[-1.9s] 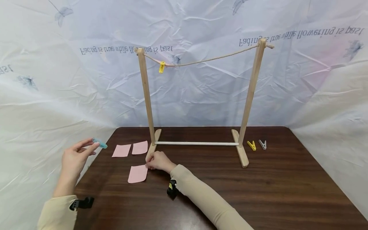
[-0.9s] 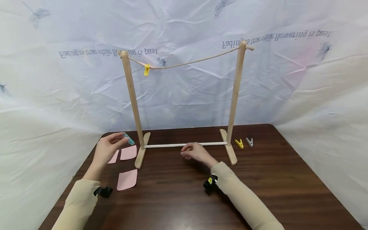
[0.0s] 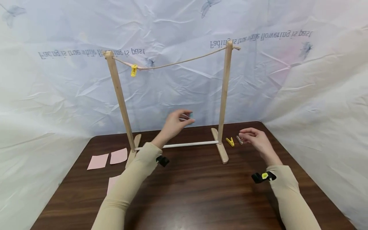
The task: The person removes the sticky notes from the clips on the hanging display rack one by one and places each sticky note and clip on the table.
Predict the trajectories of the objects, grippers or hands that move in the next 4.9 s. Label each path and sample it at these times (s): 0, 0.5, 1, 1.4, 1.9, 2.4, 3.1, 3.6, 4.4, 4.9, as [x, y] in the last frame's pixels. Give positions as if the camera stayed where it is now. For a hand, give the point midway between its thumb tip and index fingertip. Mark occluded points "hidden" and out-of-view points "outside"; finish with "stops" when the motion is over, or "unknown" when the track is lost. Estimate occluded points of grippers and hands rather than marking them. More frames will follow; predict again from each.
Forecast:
blue clothespin: [187, 129] [229, 129] [241, 153] [245, 166] [237, 167] stops
left hand: [195, 117] [235, 132] [249, 158] [251, 172] [241, 166] [215, 152] [176, 132] [165, 114] [145, 89] [137, 73]
right hand: [243, 133] [262, 128] [263, 127] [263, 127] [260, 125] [247, 123] [224, 123] [215, 107] [184, 78] [171, 64]

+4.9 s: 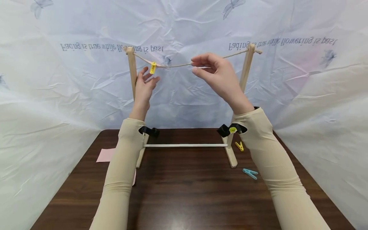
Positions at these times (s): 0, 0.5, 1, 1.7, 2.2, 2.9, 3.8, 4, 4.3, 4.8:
yellow clothespin: [153, 68] [152, 70] [151, 65] [154, 63] [153, 66] [154, 64] [150, 49] [158, 51] [183, 50] [246, 56]
pink sticky note: [156, 65] [157, 62] [155, 76] [151, 83] [151, 85] [153, 85] [154, 88] [153, 89] [149, 92] [144, 97]
left hand: [154, 70] [154, 61] [151, 76] [147, 86] [147, 88] [149, 89] [150, 92] [149, 94] [145, 95] [140, 100]
right hand: [193, 64] [187, 62] [177, 60] [160, 53] [152, 56] [152, 56] [149, 48] [155, 50] [180, 49] [245, 54]

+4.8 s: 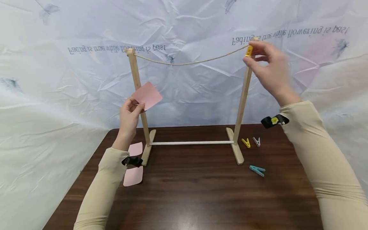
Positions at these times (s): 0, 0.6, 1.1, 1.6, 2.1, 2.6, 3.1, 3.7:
yellow clothespin: [249, 50] [280, 101] [285, 130] [279, 147] [280, 157] [279, 161] [277, 162] [276, 162]
pink sticky note: [147, 96] [144, 103] [142, 112] [141, 116] [131, 128] [114, 148] [105, 162] [102, 172]
left hand: [143, 100] [140, 106] [138, 115] [137, 120] [126, 135] [107, 153] [98, 167] [93, 175]
right hand: [248, 49] [280, 101] [287, 129] [284, 145] [280, 154] [279, 158] [279, 162] [279, 162]

